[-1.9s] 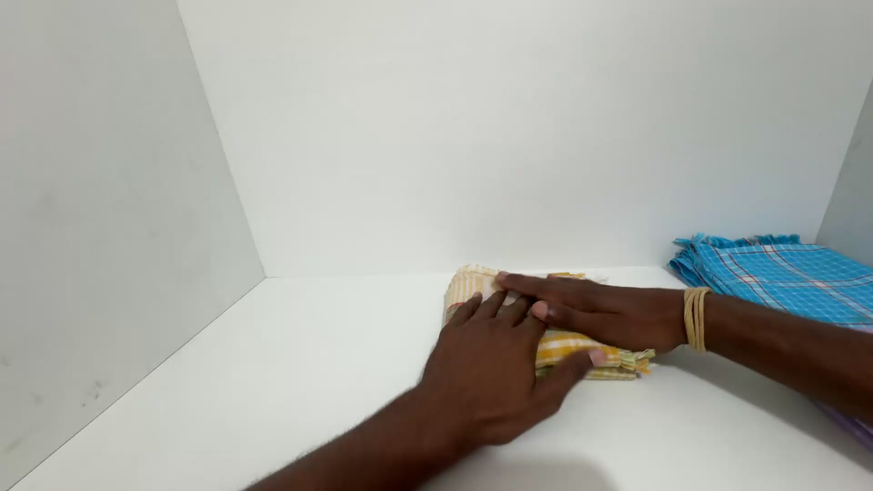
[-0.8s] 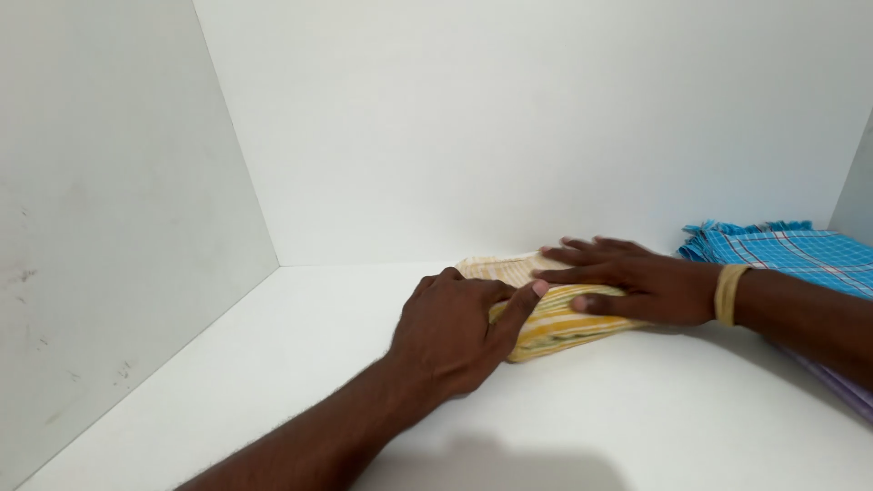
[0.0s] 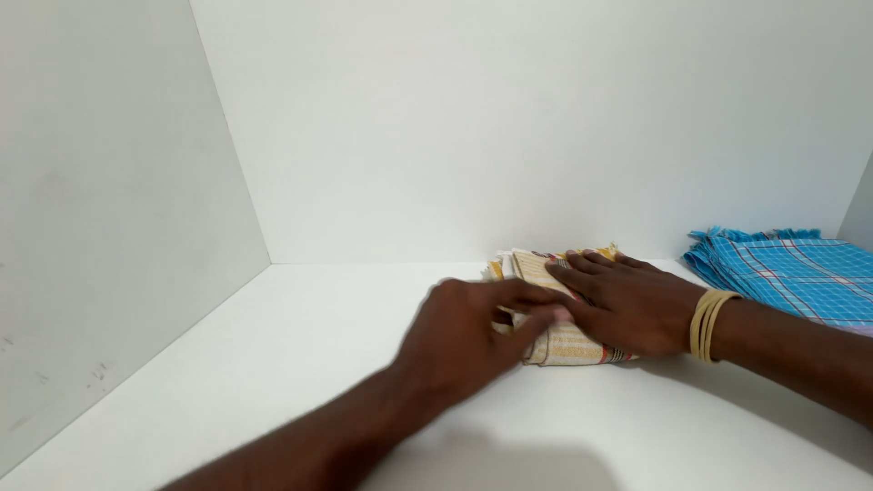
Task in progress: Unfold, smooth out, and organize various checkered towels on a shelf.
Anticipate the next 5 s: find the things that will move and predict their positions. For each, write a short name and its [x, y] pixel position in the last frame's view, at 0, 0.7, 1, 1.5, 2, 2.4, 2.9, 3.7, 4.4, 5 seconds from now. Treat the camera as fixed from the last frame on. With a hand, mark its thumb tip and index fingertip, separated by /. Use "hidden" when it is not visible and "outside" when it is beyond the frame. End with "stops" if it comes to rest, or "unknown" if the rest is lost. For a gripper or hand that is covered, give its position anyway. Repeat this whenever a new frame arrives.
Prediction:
yellow and cream checkered towel: [565, 308] [561, 314] [573, 311] [575, 311] [573, 316] [571, 316] [559, 305] [560, 296] [532, 293] [514, 274]
left hand: [552, 320]/[543, 299] [502, 346]/[469, 278] [494, 330]/[473, 283] [494, 331]/[481, 265] [491, 344]/[543, 285] [500, 339]/[529, 313] [534, 366]/[593, 310] [597, 396]/[581, 331] [544, 351]/[532, 306] [543, 349]/[532, 278]
right hand: [559, 321]/[539, 278] [534, 298]/[522, 263] [531, 336]/[516, 282] [551, 334]/[517, 282] [554, 312]/[531, 291] [562, 296]/[533, 272] [581, 282]/[558, 245] [588, 264]/[570, 236] [589, 285]/[582, 269] [596, 300]/[570, 261]

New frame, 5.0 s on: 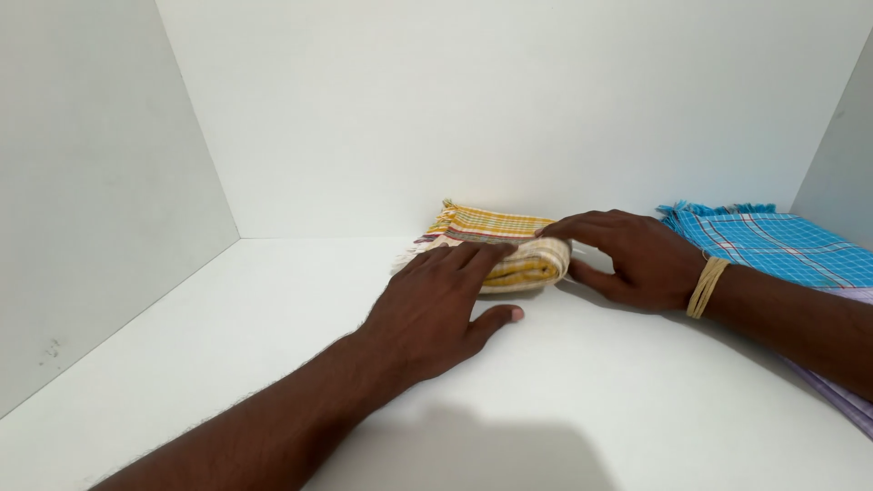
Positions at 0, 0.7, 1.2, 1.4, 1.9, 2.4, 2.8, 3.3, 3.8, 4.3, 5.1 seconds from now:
yellow and cream checkered towel: [488, 245] [520, 232] [494, 268] [494, 262] [483, 269] [174, 334] [105, 325] [225, 272] [212, 256] stops
purple checkered towel: [846, 389] [846, 389] [846, 389] [846, 389] [846, 389] [846, 389] [846, 389] [846, 389] [846, 389] [846, 389] outside
left hand: [515, 316]/[505, 247] [471, 197]/[429, 167] [471, 244]/[364, 219] [474, 272]/[448, 226] [473, 286]/[426, 251] [237, 332]/[163, 306] [198, 318]/[116, 306] [281, 270]/[220, 279] [228, 259]/[214, 260] [342, 258]/[310, 273] [370, 275]/[346, 276]
right hand: [567, 270]/[543, 233] [600, 181]/[570, 212] [562, 207]/[560, 231] [531, 263]/[511, 219] [516, 305]/[512, 237] [525, 293]/[536, 262] [524, 293]/[531, 273] [533, 300]/[543, 284] [533, 291]/[530, 268] [557, 266]/[548, 247] [764, 288]/[768, 284]

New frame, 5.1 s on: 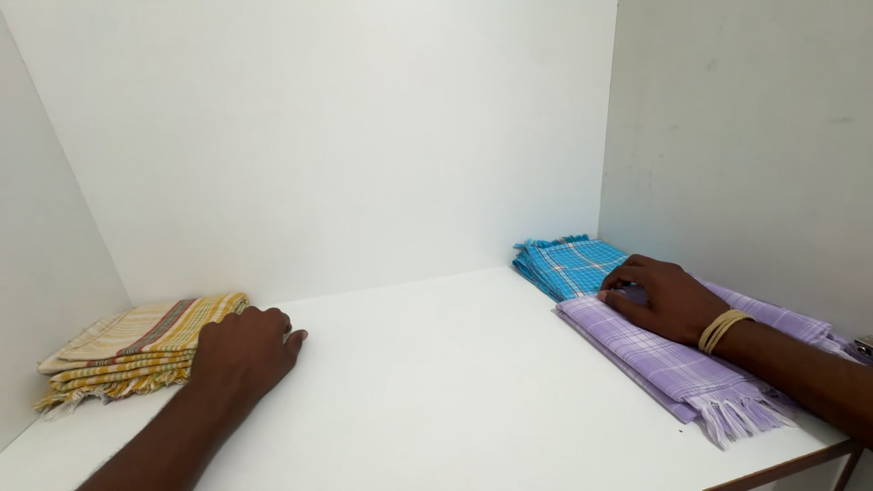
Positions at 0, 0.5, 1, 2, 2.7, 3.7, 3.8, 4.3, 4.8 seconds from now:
purple checkered towel: [696, 352] [653, 372] [613, 377] [452, 325] [453, 337] [442, 320] [445, 320] [441, 321] [455, 323]
left hand: [303, 340]/[279, 344] [314, 340]/[286, 348] [338, 342]/[308, 356] [417, 353]/[394, 329] [434, 331]/[416, 324] [396, 286]/[401, 302] [402, 287]/[398, 302] [429, 339]/[410, 307] [436, 349]/[407, 307]
right hand: [601, 297]/[605, 294] [558, 325]/[561, 314] [531, 352]/[619, 370] [421, 340]/[406, 306] [451, 314]/[457, 281] [408, 402]/[374, 372] [415, 409]/[374, 376] [440, 323]/[428, 308] [460, 308]/[457, 283]

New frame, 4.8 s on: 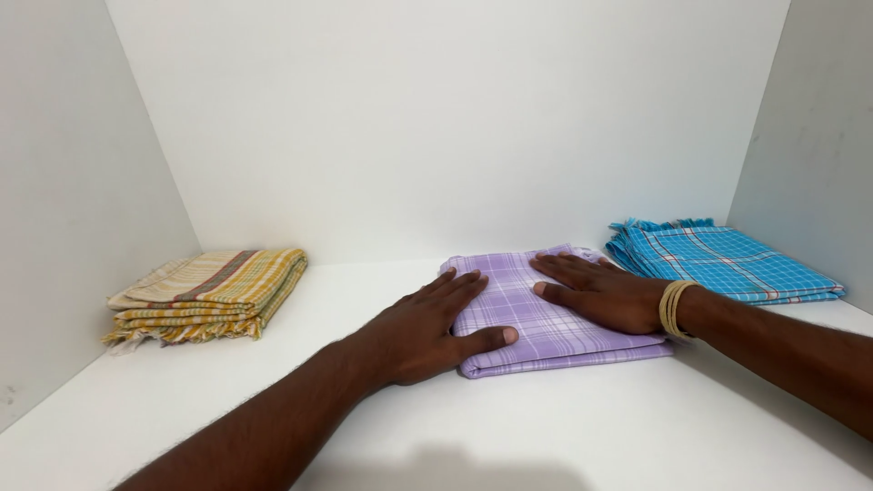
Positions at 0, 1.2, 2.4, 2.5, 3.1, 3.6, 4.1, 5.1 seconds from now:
purple checkered towel: [551, 311] [519, 269] [535, 229] [539, 233] [561, 293] [556, 293] [556, 301] [562, 305]
left hand: [512, 336]/[475, 282] [459, 271]/[441, 259] [455, 245]/[433, 267] [460, 240]/[438, 282] [486, 298]/[451, 275] [506, 325]/[492, 287] [511, 334]/[496, 298] [530, 291]/[526, 268]
right hand: [540, 289]/[534, 260] [579, 304]/[561, 255] [599, 231]/[640, 273] [611, 207]/[607, 247] [580, 263]/[615, 232] [534, 311]/[515, 279] [580, 300]/[556, 273] [583, 288]/[572, 259]

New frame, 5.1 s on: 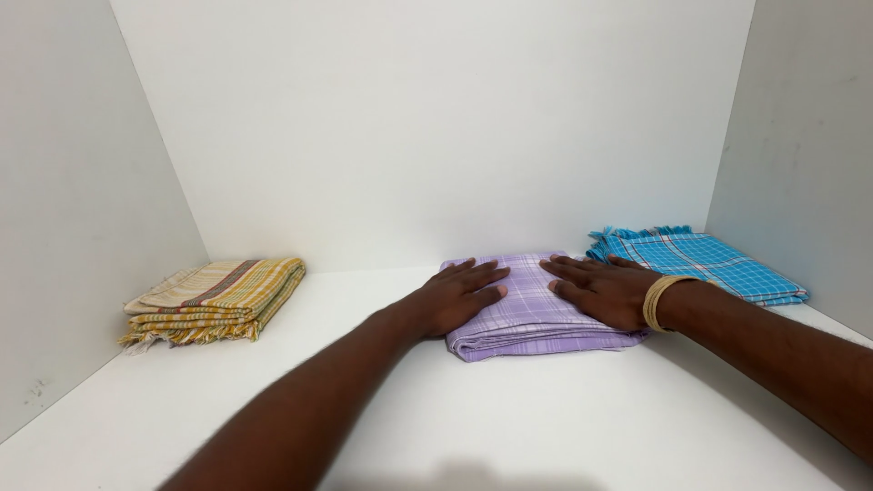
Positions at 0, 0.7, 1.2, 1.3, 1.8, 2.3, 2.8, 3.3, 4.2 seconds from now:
left hand: [505, 289]/[505, 270] [493, 351]/[468, 292] [488, 330]/[469, 290] [488, 328]/[468, 289] stops
right hand: [555, 286]/[548, 261] [534, 293]/[555, 262] [536, 346]/[507, 284] [536, 267]/[523, 272] [559, 296]/[556, 273] [578, 309]/[555, 269] [591, 322]/[574, 299] [599, 305]/[591, 303] [578, 264]/[557, 276]

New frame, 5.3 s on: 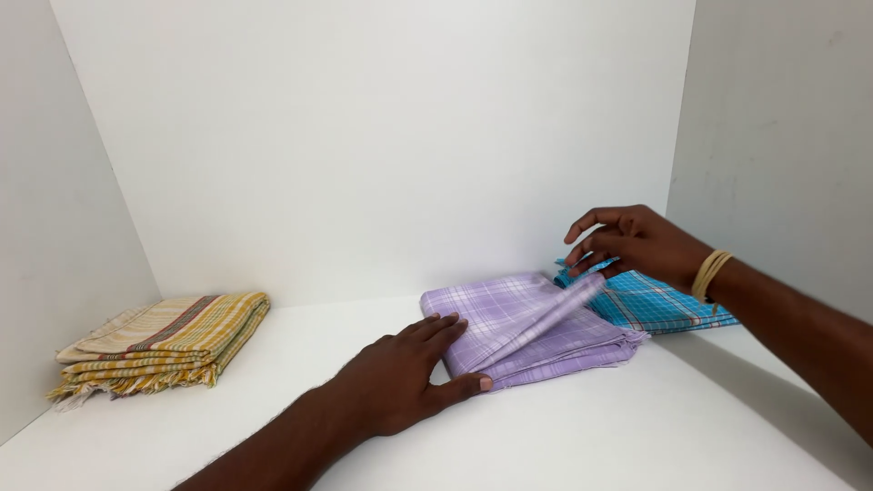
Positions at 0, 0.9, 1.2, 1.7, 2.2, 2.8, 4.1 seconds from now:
left hand: [485, 383]/[454, 325] [474, 387]/[490, 358] [496, 376]/[491, 354] [455, 300]/[445, 336] [467, 318]/[463, 275] [454, 313]/[457, 313] [441, 342]/[444, 303]
right hand: [579, 240]/[569, 247] [572, 290]/[573, 290] [559, 295]/[575, 302] [559, 250]/[534, 265] [497, 334]/[472, 293] [560, 273]/[584, 254] [570, 311]/[581, 283]

